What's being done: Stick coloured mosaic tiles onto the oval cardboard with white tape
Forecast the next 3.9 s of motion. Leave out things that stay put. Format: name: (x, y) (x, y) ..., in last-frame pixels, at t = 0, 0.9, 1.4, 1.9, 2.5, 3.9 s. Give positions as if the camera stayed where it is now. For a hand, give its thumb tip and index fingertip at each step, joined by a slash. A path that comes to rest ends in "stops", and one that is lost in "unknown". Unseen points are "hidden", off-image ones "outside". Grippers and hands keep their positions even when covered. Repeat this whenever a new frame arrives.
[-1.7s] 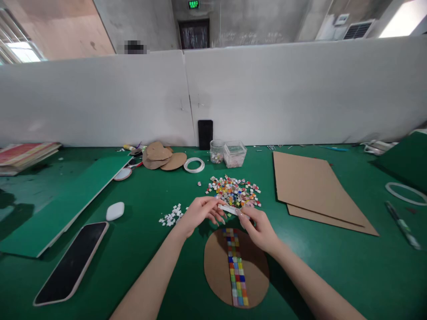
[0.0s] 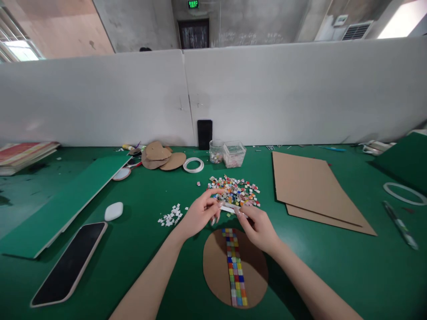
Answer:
white tape roll: (230, 209) (230, 212) (244, 194) (237, 223) (238, 211) (239, 208)
left hand: (222, 203)/(226, 195) (226, 200)/(222, 194) (199, 182)/(200, 180) (239, 217)/(235, 192) (230, 204)/(225, 198) (229, 224)/(231, 227)
right hand: (237, 213)/(246, 226) (234, 221)/(236, 232) (252, 193)/(249, 209) (228, 214)/(235, 233) (232, 207)/(239, 226) (232, 205)/(238, 222)

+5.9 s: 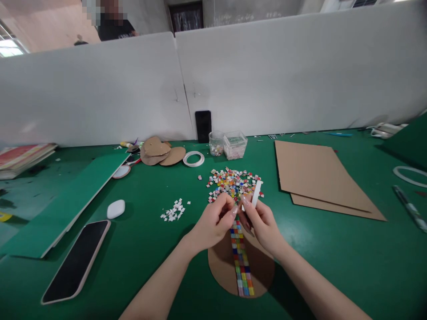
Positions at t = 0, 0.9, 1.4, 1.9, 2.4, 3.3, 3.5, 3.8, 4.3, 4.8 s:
left hand: (235, 209)/(231, 216) (240, 215)/(234, 225) (240, 215)/(234, 224) (239, 212)/(235, 222) (240, 213)/(234, 223) (240, 212)/(234, 224) (241, 212)/(234, 224) stops

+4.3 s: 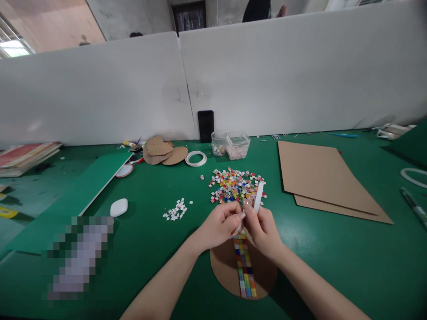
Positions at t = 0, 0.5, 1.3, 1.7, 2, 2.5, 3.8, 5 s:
left hand: (245, 215)/(236, 224) (244, 216)/(238, 225) (240, 216)/(238, 226) (243, 215)/(237, 226) (242, 215)/(237, 227) (241, 215)/(238, 227) (238, 216)/(233, 225) (238, 206)/(232, 218)

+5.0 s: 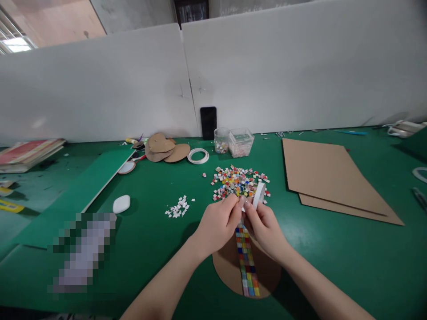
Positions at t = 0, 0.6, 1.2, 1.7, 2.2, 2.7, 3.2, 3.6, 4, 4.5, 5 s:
white tape roll: (256, 202) (258, 201) (261, 201) (259, 201) (262, 198) (256, 200) (252, 207) (254, 208) (257, 209) (259, 211) (258, 215)
left hand: (241, 204)/(235, 216) (233, 192)/(231, 207) (239, 205)/(238, 215) (239, 206)/(236, 218) (234, 197)/(235, 208) (245, 207)/(236, 211) (253, 220)/(238, 222) (253, 223)/(239, 220) (256, 233)/(241, 224) (260, 243)/(240, 236) (260, 247)/(240, 241)
right hand: (244, 202)/(246, 218) (246, 200)/(251, 218) (244, 202)/(244, 216) (244, 203)/(242, 217) (250, 196)/(254, 217) (248, 195)/(253, 215) (243, 205)/(249, 224) (242, 208)/(248, 226) (252, 223)/(254, 229) (252, 235)/(261, 244) (252, 238)/(259, 247)

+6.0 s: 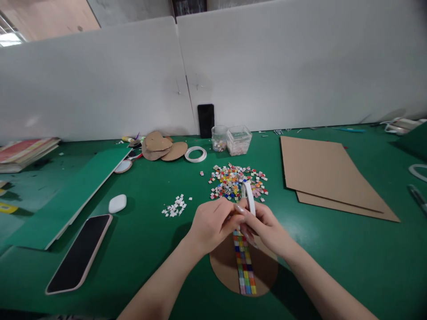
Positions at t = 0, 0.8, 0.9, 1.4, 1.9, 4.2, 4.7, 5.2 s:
white tape roll: (250, 207) (250, 208) (250, 208) (251, 208) (251, 207) (232, 200) (234, 202) (231, 213)
left hand: (243, 217)/(235, 219) (232, 204)/(231, 219) (232, 204)/(231, 219) (232, 206)/(229, 219) (231, 204)/(231, 217) (224, 206)/(222, 210) (222, 211)/(222, 218) (207, 209)/(211, 228)
right hand: (238, 208)/(242, 222) (237, 213)/(235, 221) (236, 214)/(235, 221) (236, 214)/(236, 221) (237, 209)/(240, 221) (219, 198)/(225, 212) (221, 200)/(226, 216) (217, 216)/(217, 224)

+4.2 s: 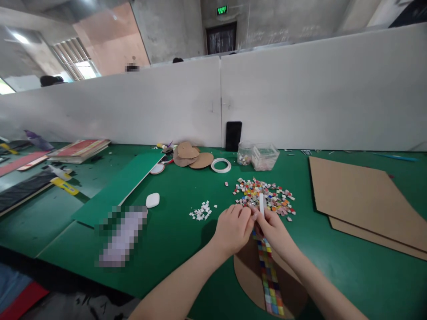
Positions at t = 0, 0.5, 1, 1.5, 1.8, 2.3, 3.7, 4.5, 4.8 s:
white tape roll: (262, 211) (265, 213) (264, 222) (262, 221) (261, 222) (260, 226) (257, 221) (269, 210) (269, 210)
left hand: (253, 216)/(250, 220) (253, 219)/(251, 227) (241, 214)/(243, 232) (242, 219)/(244, 233) (242, 220)/(244, 233) (249, 228)/(252, 238) (247, 215)/(241, 229) (253, 219)/(250, 229) (251, 218)/(249, 229)
right hand: (251, 207)/(255, 221) (253, 209)/(256, 225) (251, 222)/(250, 230) (249, 222)/(248, 232) (249, 223)/(248, 231) (249, 227)/(257, 235) (252, 219)/(244, 228) (255, 216)/(257, 230) (254, 217)/(255, 230)

